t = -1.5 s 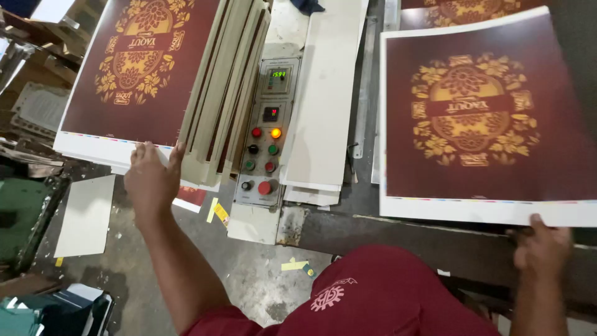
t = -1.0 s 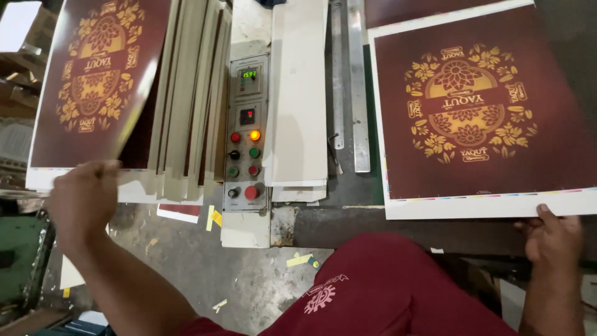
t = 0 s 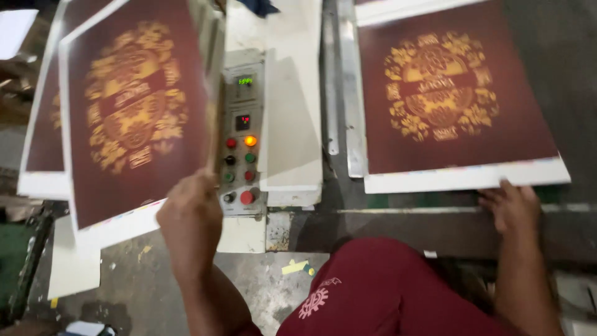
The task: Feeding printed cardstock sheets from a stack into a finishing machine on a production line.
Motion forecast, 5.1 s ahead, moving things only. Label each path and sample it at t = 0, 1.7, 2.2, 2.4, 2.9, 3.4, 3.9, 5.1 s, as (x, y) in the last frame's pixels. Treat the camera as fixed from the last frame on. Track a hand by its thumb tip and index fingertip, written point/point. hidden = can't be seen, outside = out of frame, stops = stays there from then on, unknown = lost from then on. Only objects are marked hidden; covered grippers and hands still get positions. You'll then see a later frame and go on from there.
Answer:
maroon and gold printed sheet: (442, 88) hidden (377, 9) (377, 9) hidden hidden hidden hidden
maroon and gold printed sheet: (133, 95) hidden hidden hidden (411, 100) (412, 84) (418, 71) (359, 15)
maroon and gold printed sheet: (45, 121) (45, 121) (45, 121) (45, 121) (45, 121) (45, 121) (45, 121) (91, 75)
left hand: (208, 180)/(210, 183) (229, 188)/(221, 194) (234, 191)/(226, 194) (237, 191)/(226, 195) (238, 189)/(229, 193) (236, 187)/(228, 192) (241, 188)/(227, 191) (143, 182)/(137, 184)

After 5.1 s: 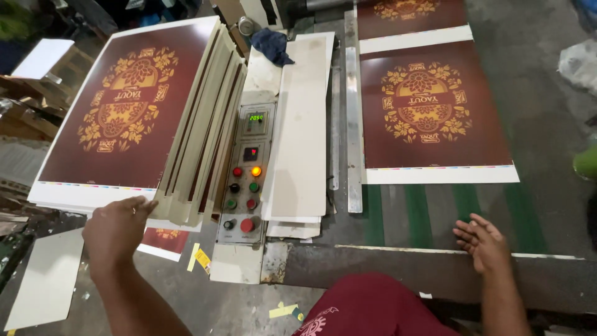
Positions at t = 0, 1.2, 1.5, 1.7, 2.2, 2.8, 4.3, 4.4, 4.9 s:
maroon and gold printed sheet: (129, 97) (302, 139) (384, 142) (410, 150) (446, 163) (429, 133) (469, 95) stops
maroon and gold printed sheet: hidden (131, 90) (131, 90) (131, 90) (142, 86) (162, 105) (399, 149) (410, 150) (439, 162)
left hand: (150, 201)/(143, 202) (369, 209)/(359, 199) (220, 175)/(220, 170) (167, 172)/(135, 170) (138, 181)/(125, 186) (166, 174)/(166, 189) (165, 181)/(135, 175) (165, 188)/(124, 183) (139, 189)/(132, 191)
right hand: (474, 223)/(475, 214) (402, 217)/(395, 217) (451, 230)/(455, 219) (485, 240)/(491, 232) (520, 265)/(529, 256) (490, 219)/(492, 214) (477, 242)/(480, 237) (490, 249)/(494, 243) (518, 270)/(522, 259)

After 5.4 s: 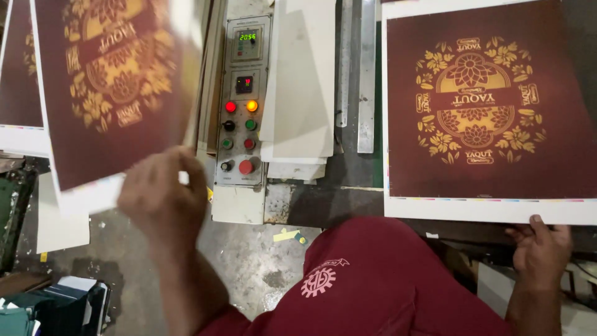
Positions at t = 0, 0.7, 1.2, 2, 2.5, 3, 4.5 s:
maroon and gold printed sheet: (474, 99) (469, 76) (476, 61) hidden hidden hidden hidden
maroon and gold printed sheet: (114, 51) (130, 55) (240, 98) (396, 94) (439, 95) (460, 96) (469, 36)
maroon and gold printed sheet: (19, 61) (19, 61) (19, 61) (19, 61) (19, 61) (19, 61) (76, 22)
left hand: (178, 151)/(183, 165) (235, 141)/(234, 149) (381, 166)/(369, 176) (266, 142)/(263, 141) (234, 164)/(227, 171) (232, 166)/(226, 168) (119, 146)/(110, 147)
right hand: (532, 218)/(541, 209) (515, 184)/(519, 176) (417, 190)/(415, 172) (488, 186)/(500, 174) (539, 206)/(541, 196) (537, 218)/(545, 209) (508, 166)/(511, 156)

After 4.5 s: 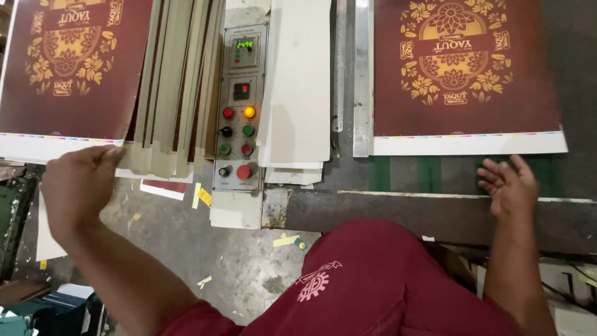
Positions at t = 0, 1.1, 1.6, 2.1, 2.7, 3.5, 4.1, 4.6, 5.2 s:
maroon and gold printed sheet: (75, 28) (297, 77) (418, 72) (464, 91) (460, 90) (451, 9) outside outside hidden
maroon and gold printed sheet: hidden (73, 24) (73, 24) (73, 24) (66, 47) (101, 53) (210, 75) (327, 75) (444, 78)
left hand: (117, 150)/(109, 152) (408, 164)/(395, 147) (169, 127)/(158, 124) (130, 142)/(98, 145) (83, 139)/(88, 153) (193, 146)/(192, 154) (344, 149)/(339, 150) (337, 148)/(330, 140) (147, 150)/(103, 154)
right hand: (503, 164)/(507, 154) (398, 178)/(396, 177) (474, 180)/(481, 172) (523, 201)/(527, 194) (509, 196)/(512, 191) (492, 92)/(492, 88) (376, 173)/(371, 151) (428, 165)/(428, 158) (521, 187)/(527, 176)

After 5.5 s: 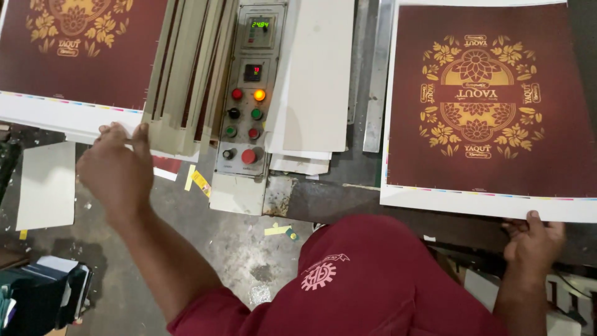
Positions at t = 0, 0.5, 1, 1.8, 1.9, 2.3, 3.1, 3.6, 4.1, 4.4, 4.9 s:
maroon and gold printed sheet: (479, 94) (468, 73) (467, 20) outside outside outside hidden hidden hidden hidden hidden
maroon and gold printed sheet: (79, 21) (78, 11) outside (314, 68) (307, 72) (402, 80) (466, 101) (470, 52) stops
maroon and gold printed sheet: hidden hidden hidden outside outside outside outside (49, 0) (46, 8) (9, 34) (63, 113)
left hand: (136, 127)/(115, 130) (118, 134)/(116, 146) (115, 143)/(114, 152) (398, 166)/(391, 171) (411, 169)/(401, 168) (180, 131)/(173, 120) (113, 131)/(105, 132) (74, 132)/(77, 146) (77, 127)/(65, 137) (16, 110)/(17, 121) (319, 191)/(311, 190)
right hand: (532, 213)/(541, 201) (511, 177)/(517, 169) (503, 113)/(505, 107) (361, 206)/(355, 178) (362, 195)/(360, 181) (454, 175)/(454, 168) (499, 192)/(506, 183) (489, 159)/(498, 151) (443, 185)/(440, 173) (391, 182)/(385, 172) (307, 198)/(307, 179)

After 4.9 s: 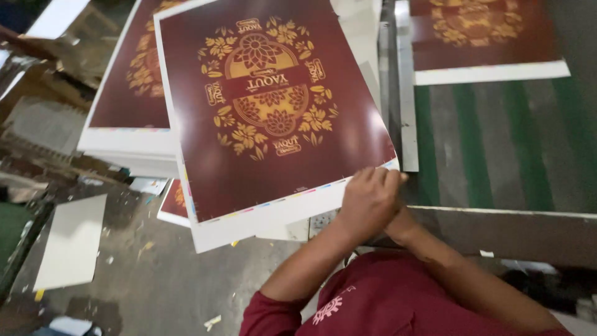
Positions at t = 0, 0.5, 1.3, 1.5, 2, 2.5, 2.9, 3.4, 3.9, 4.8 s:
maroon and gold printed sheet: (265, 86) (364, 93) (511, 101) (505, 87) (506, 42) (506, 42) (506, 42) hidden hidden hidden
maroon and gold printed sheet: (140, 63) (140, 63) (140, 63) (195, 31) (190, 36) (325, 80) (402, 97) (486, 121) (489, 120) (464, 59)
small black control knob: (267, 183) (267, 183) (267, 183) (267, 183) (267, 183) (267, 183) (267, 183) (254, 175) (256, 179) (260, 175)
left hand: (401, 183)/(393, 182) (341, 187)/(344, 169) (196, 141)/(193, 145) (184, 143)/(185, 157) (185, 144)/(188, 155) (429, 180)/(422, 180) (376, 163)/(372, 162) (263, 171)/(247, 174) (261, 176)/(254, 176) (195, 136)/(171, 130)
right hand: (366, 211)/(365, 193) (456, 207)/(456, 196) (571, 216)/(579, 202) (553, 190)/(558, 177) (522, 157)/(514, 156) (397, 213)/(389, 190) (472, 194)/(474, 191) (567, 234)/(573, 221) (565, 226)/(573, 218) (518, 177)/(520, 170)

